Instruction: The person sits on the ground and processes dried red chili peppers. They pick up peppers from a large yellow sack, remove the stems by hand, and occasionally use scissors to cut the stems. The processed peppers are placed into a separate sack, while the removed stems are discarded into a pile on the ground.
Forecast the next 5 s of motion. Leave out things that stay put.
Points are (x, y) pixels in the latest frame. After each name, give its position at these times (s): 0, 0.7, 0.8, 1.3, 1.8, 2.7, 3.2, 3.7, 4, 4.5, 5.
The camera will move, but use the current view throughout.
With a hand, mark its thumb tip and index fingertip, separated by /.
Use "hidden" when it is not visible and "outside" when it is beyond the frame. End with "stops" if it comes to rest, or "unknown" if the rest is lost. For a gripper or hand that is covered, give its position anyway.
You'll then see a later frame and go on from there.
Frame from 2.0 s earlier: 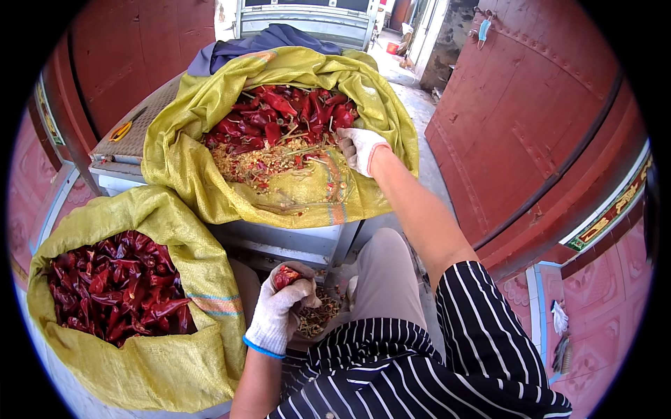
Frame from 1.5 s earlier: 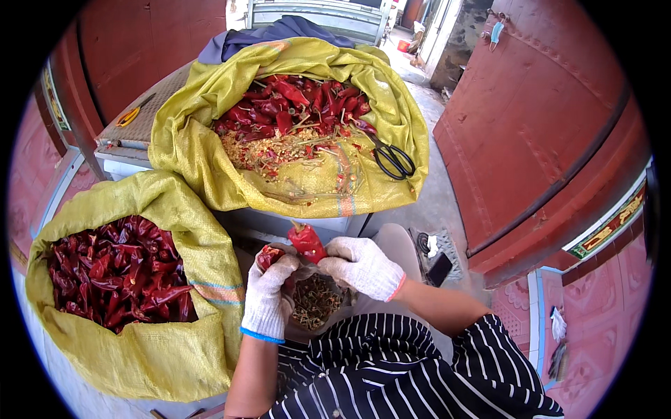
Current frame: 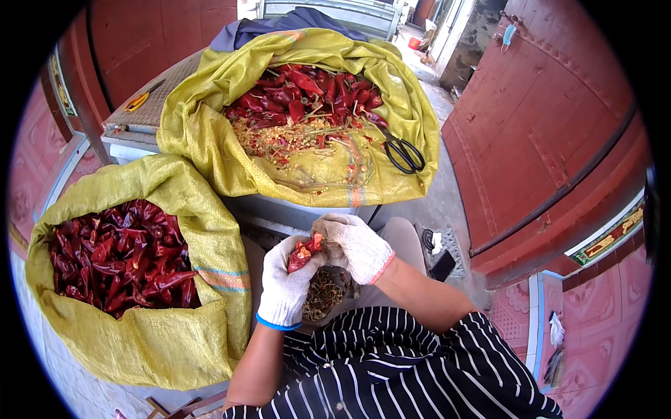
handful of dried red chilies: (300, 256) (257, 252) (264, 251) (278, 251) (284, 244) (294, 251) (306, 263) (262, 249) (263, 253) (272, 247) (272, 242)
broad red chili pepper: (316, 243) (279, 271) (288, 272) (298, 270) hidden hidden hidden hidden hidden hidden hidden
slim purplish-red chili pepper: (375, 118) (375, 118) (374, 115) (372, 150) (308, 265) (308, 278) hidden hidden hidden hidden hidden
long-stemmed red chili peppers: hidden hidden hidden hidden hidden hidden (367, 91) (367, 91) (352, 88) (369, 93) (301, 230)
left hand: (320, 261)/(314, 246) (262, 254)/(268, 242) (269, 251)/(275, 240) (285, 247)/(291, 239) (301, 248)/(296, 233) (308, 262)/(312, 257) (314, 265)/(313, 248) (264, 250)/(276, 235) (268, 257)/(279, 243) (272, 246)/(285, 236) (273, 241)/(286, 227)
right hand: (317, 223)/(311, 232) (357, 152)/(354, 143) (377, 121)/(380, 115) (373, 162)/(382, 158) (316, 269)/(323, 254) (313, 232)/(311, 240) (334, 211)/(333, 209) (353, 121)/(345, 114) (350, 109)/(345, 102) (379, 104)/(377, 95) (333, 264)/(316, 259)

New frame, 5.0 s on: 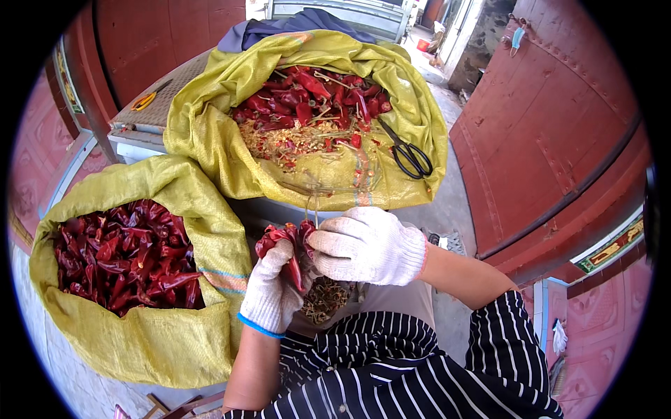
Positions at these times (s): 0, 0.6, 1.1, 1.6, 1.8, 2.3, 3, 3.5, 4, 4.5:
handful of dried red chilies: (278, 245) (280, 250) (288, 251) (295, 252) (237, 242) (118, 252) hidden hidden hidden hidden
long-stemmed red chili peppers: (306, 237) (291, 256) (298, 260) (310, 257) hidden hidden hidden hidden hidden hidden
small red chili piece: (355, 140) (355, 140) (355, 140) (355, 140) (355, 140) (355, 140) (366, 135) (358, 202) (336, 245) (337, 262)
pale chili stems: (312, 207) (316, 228) (317, 251) (332, 223) (348, 245) (360, 226) hidden hidden hidden hidden
left hand: (279, 244)/(292, 230) (269, 249)/(303, 259) (282, 252)/(314, 261) (294, 252)/(308, 264) (215, 240)/(239, 242) (108, 275)/(130, 249) (297, 259)/(311, 247) (315, 243)/(327, 236) (326, 251)/(330, 249) (339, 265)/(337, 270)
right hand: (338, 268)/(321, 263) (329, 233)/(316, 198) (314, 250)/(308, 239) (328, 221)/(324, 232) (345, 241)/(340, 236) (352, 225)/(353, 219) (351, 141)/(358, 132) (358, 200)/(355, 192) (349, 253)/(344, 238) (346, 261)/(337, 254)

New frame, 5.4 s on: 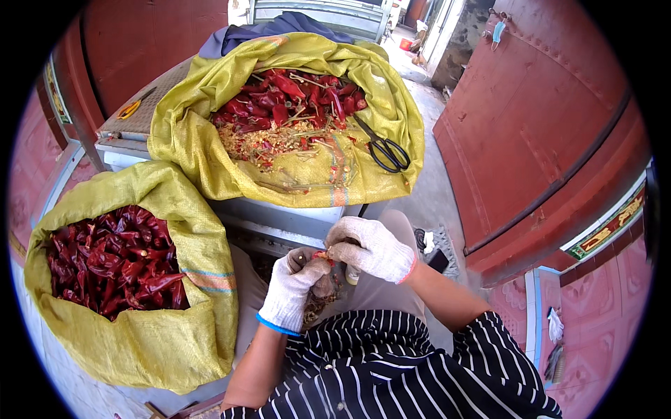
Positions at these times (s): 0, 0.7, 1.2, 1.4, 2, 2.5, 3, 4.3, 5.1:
black-handled scissors: (381, 146) (381, 146) (381, 146) (380, 144) (391, 190) (345, 240) (345, 248) (353, 242) (365, 156)
small red chili piece: (321, 256) (327, 259) (324, 251) (325, 243) (309, 236) (307, 241) (305, 250) (302, 249) (283, 249)
left hand: (319, 261)/(317, 263) (326, 272)/(329, 269) (315, 260)/(319, 259) (316, 253)/(320, 253) (303, 246)/(305, 248) (302, 255)/(300, 246) (298, 265)/(302, 256) (294, 262)/(295, 252) (279, 264)/(279, 249)
right hand: (333, 253)/(331, 246) (328, 255)/(327, 267) (375, 180)/(377, 171) (389, 157)/(397, 148) (393, 207)/(402, 191) (360, 260)/(363, 227) (357, 268)/(367, 240) (364, 263)/(377, 239) (328, 127)/(329, 120)

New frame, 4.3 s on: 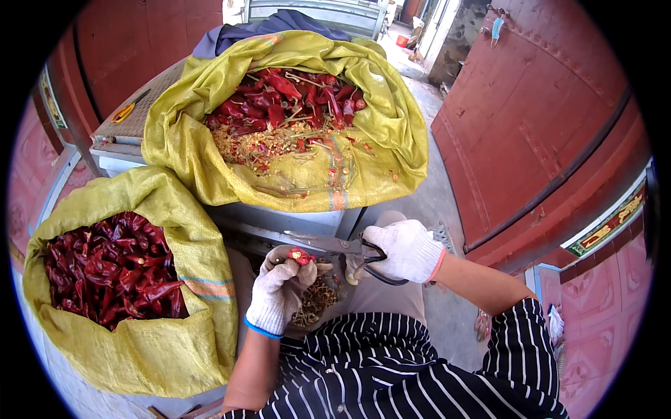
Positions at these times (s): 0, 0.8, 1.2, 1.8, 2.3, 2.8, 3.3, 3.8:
black-handled scissors: (351, 248) (361, 158) stops
small red chili piece: (299, 256) (279, 259) (277, 255) hidden hidden hidden hidden hidden
red chili pepper: hidden hidden (314, 102) (314, 102) (317, 103) (283, 244) (288, 250) (284, 258)
left hand: (291, 268)/(292, 259) (276, 272)/(276, 256) (272, 262)/(282, 257) (272, 260)/(284, 258) (275, 259)/(281, 257) (301, 248)/(285, 224) (298, 261)/(300, 253) (300, 267)/(300, 246)
right hand: (363, 267)/(375, 241) (322, 127)/(323, 120) (327, 115)/(320, 112) (327, 115)/(313, 111) (326, 98)/(324, 95) (288, 222)/(289, 213) (290, 217)/(287, 227) (292, 260)/(285, 248)

